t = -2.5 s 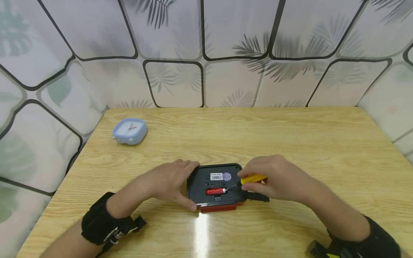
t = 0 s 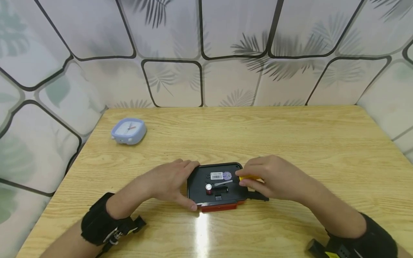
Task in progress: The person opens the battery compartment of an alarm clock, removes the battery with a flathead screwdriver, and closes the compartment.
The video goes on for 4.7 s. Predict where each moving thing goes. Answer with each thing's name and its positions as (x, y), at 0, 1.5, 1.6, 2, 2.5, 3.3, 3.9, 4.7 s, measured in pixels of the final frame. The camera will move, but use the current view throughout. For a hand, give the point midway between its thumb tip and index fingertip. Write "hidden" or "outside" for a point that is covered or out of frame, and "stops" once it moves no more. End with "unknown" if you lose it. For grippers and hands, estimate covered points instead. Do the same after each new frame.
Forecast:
yellow-handled flathead screwdriver: (244, 178) (271, 140) (274, 140) (277, 141) (275, 149) (274, 153) (277, 155) (277, 155)
right hand: (237, 180) (266, 142) (269, 142) (272, 142) (272, 150) (272, 154) (267, 148) (220, 187)

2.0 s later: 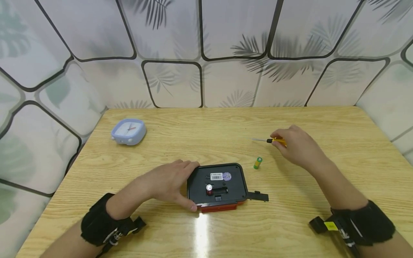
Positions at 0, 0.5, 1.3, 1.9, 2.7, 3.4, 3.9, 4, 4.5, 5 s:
yellow-handled flathead screwdriver: (276, 141) (274, 150) (274, 153) (277, 155) stops
red AA battery: (209, 190) (209, 190) (209, 190) (209, 190) (209, 190) (211, 188) (214, 190) (215, 190) (220, 190) (226, 189)
right hand: (272, 142) (271, 151) (271, 154) (267, 148) (220, 187) (213, 200) (216, 202) (217, 202) (218, 191) (219, 186)

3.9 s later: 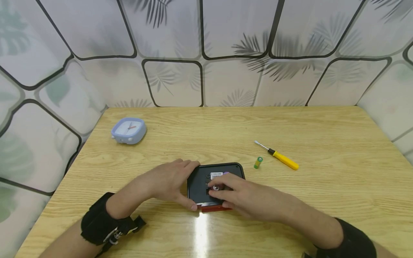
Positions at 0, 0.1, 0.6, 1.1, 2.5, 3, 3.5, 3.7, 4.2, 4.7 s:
red AA battery: (214, 189) (215, 189) (220, 190) (226, 189) (250, 157) (266, 143) (263, 154) (264, 154) (269, 157) (271, 159)
right hand: (216, 202) (217, 201) (218, 191) (219, 186) (245, 154) (259, 140) (261, 144) (261, 144) (264, 147) (263, 151)

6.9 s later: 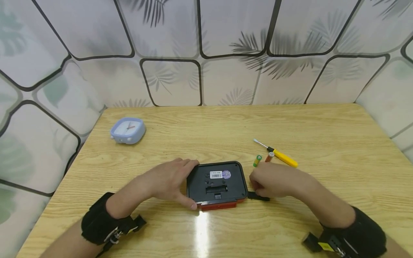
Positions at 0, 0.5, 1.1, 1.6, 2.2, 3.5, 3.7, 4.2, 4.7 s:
black battery cover: (259, 196) (261, 193) (252, 177) (237, 179) (234, 186) (224, 193) stops
right hand: (257, 192) (264, 187) (252, 179) (237, 180) (239, 191) (228, 198) stops

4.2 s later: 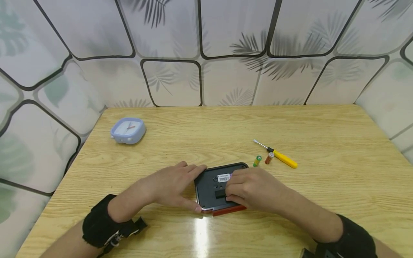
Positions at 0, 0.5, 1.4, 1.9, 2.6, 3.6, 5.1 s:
red alarm clock with black back: (223, 188) (224, 188) (224, 188) (224, 188) (223, 187) (219, 179) (219, 176)
left hand: (205, 186) (205, 186) (205, 187) (207, 192) (210, 188) (210, 171) (209, 171)
right hand: (228, 199) (228, 200) (228, 201) (230, 206) (229, 205) (230, 198) (226, 177)

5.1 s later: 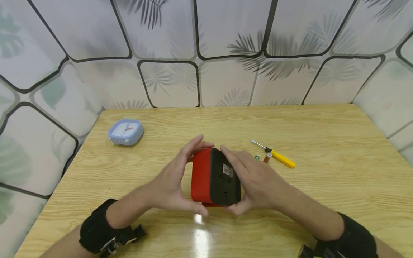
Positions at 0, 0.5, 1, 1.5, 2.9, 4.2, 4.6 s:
red alarm clock with black back: (216, 177) (215, 176) (216, 173) (213, 175) (220, 164) (201, 151) (191, 142)
left hand: (206, 172) (208, 178) (205, 171) (206, 172) (206, 180) (191, 163) (184, 156)
right hand: (223, 177) (225, 177) (224, 172) (222, 173) (230, 163) (226, 158) (225, 164)

